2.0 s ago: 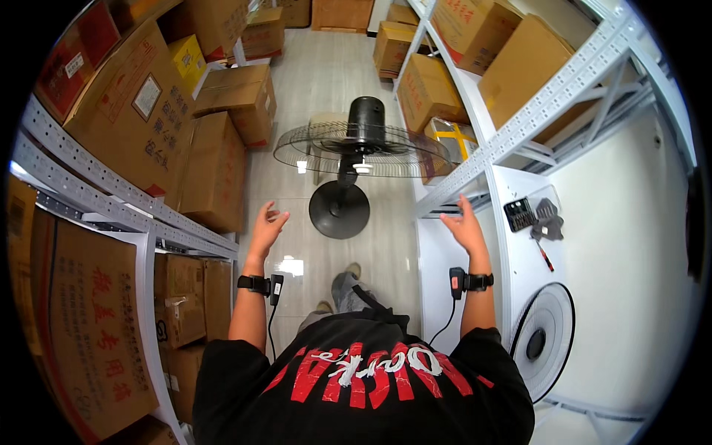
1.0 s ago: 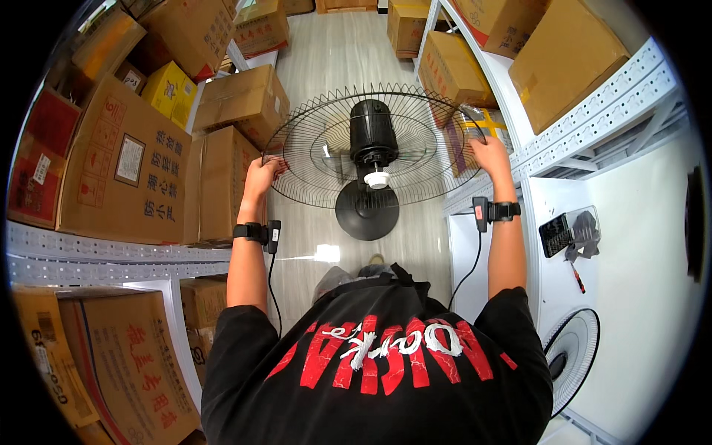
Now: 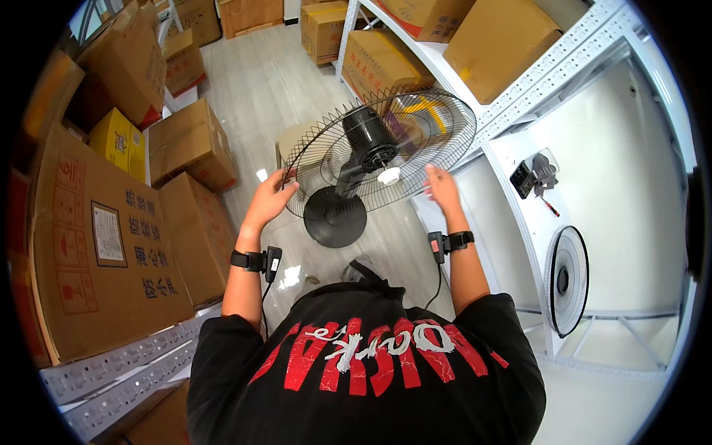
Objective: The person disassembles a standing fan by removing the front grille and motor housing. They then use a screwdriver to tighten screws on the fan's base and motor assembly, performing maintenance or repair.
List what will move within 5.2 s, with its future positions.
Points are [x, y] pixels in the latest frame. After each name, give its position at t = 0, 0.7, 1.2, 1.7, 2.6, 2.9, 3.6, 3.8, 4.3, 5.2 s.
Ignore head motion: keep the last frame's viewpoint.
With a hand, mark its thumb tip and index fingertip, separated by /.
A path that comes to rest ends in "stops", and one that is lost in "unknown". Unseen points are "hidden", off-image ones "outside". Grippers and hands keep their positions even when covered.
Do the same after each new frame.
black standing fan with wire rear grille: [373, 152] [374, 151] [372, 149] [372, 153] [369, 151] [361, 152] [357, 152] [358, 154] [356, 153] [363, 151]
white plastic fan blade cap nut: [389, 176] [394, 173] [393, 174] [388, 176] [379, 180] [370, 181] [356, 180] stops
left hand: [296, 184]/[293, 170] [303, 192]/[307, 164] [306, 190]/[302, 159] [301, 218]/[292, 223] [370, 173]/[377, 187] [361, 174]/[374, 185] [373, 175]/[362, 189] [377, 181]/[359, 188] [370, 190]/[350, 188] [363, 186]/[353, 172]
right hand: [426, 167]/[435, 167] [385, 179]/[402, 163] [397, 166]/[391, 177] [381, 179]/[400, 180] [384, 168]/[378, 173] [369, 171]/[365, 177] [359, 173]/[356, 175] stops

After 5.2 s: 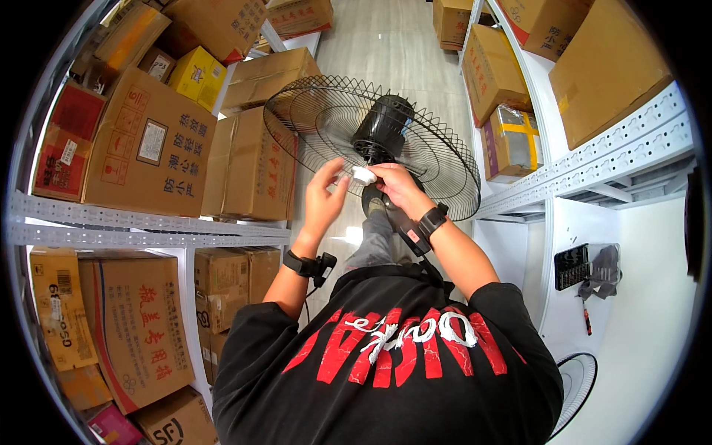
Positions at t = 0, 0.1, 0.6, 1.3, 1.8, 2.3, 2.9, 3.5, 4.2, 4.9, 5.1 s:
left hand: [346, 178]/[343, 161] [354, 184]/[353, 164] [372, 198]/[380, 178] [362, 185]/[375, 162] [348, 177]/[349, 156] [336, 171]/[339, 168] [347, 162]/[357, 163] [364, 160]/[377, 174] [370, 166]/[381, 178] [365, 161]/[382, 180] [377, 176]/[359, 162]

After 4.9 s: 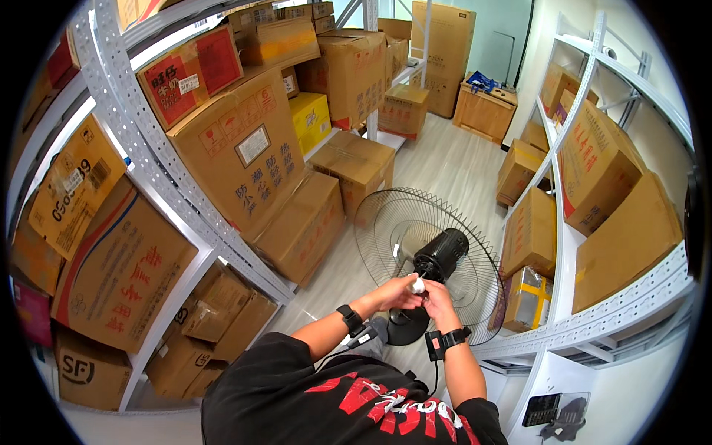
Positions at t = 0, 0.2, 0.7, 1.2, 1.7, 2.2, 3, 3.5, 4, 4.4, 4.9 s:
left hand: [416, 273]/[419, 293] [420, 289]/[410, 271] [420, 278]/[420, 289] [407, 274]/[403, 278] [415, 286]/[405, 278] [420, 286]/[408, 275] [419, 281]/[407, 278] [420, 282]/[403, 280] [419, 274]/[420, 292] [413, 274]/[404, 275] [413, 273]/[406, 269]

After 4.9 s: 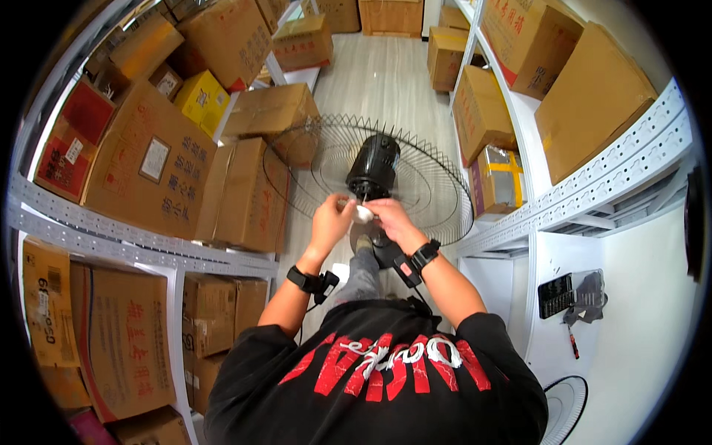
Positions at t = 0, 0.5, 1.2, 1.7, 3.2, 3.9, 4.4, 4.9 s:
left hand: [354, 202]/[346, 200] [351, 197]/[354, 204] [345, 200]/[354, 213] [349, 201]/[357, 215] [351, 201]/[355, 209] [362, 209]/[348, 201] [360, 210]/[349, 215] [349, 202]/[352, 213]

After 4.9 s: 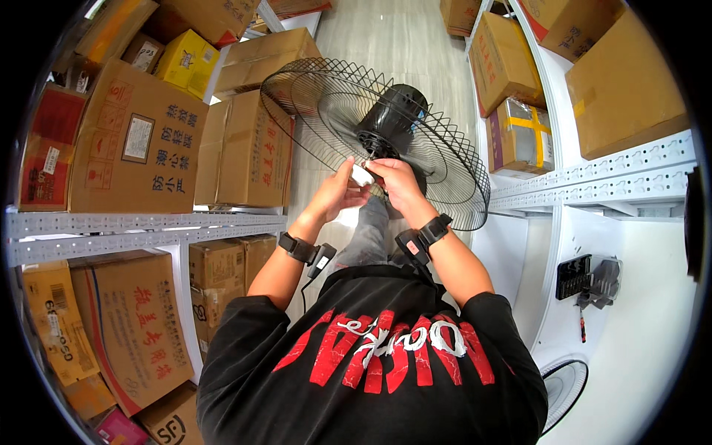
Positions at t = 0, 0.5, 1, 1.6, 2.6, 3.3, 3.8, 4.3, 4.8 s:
white plastic fan blade cap nut: [362, 176] [363, 176] [370, 173] [366, 173] [364, 171] [373, 172] [372, 175] [391, 243] [472, 353]
left hand: [356, 163]/[361, 174] [354, 162]/[348, 169] [362, 166]/[356, 166] [373, 183]/[355, 161] [366, 187]/[369, 169] [376, 182]/[363, 161] [374, 187]/[365, 163] [385, 230]/[395, 224] [479, 342]/[495, 333]
right hand: [369, 162]/[366, 164] [370, 162]/[366, 164] [373, 162]/[369, 162] [371, 161]/[367, 161] [371, 159]/[368, 160] [378, 160]/[375, 162] [384, 159]/[382, 159] [388, 259]/[407, 232] [459, 365]/[482, 348]

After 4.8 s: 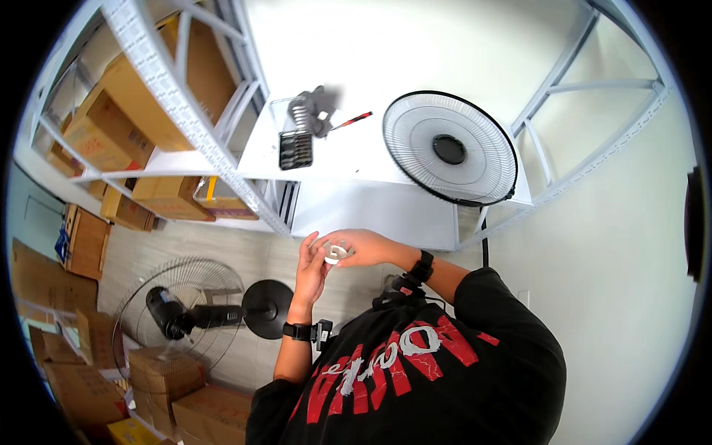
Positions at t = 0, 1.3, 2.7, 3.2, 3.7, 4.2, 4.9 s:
white plastic fan blade cap nut: [336, 254] [445, 145] [445, 145] hidden hidden hidden hidden
left hand: [321, 249]/[318, 232] [292, 252]/[299, 262] [198, 334]/[197, 342] [190, 319]/[186, 334] [192, 326]/[182, 336] [191, 325]/[184, 336] [189, 343]/[196, 338]
right hand: [340, 267]/[320, 248] [447, 135]/[447, 128] [213, 304]/[203, 302] [169, 221]/[168, 225] [164, 290]/[158, 284] [170, 295]/[159, 285] [172, 294]/[161, 282]

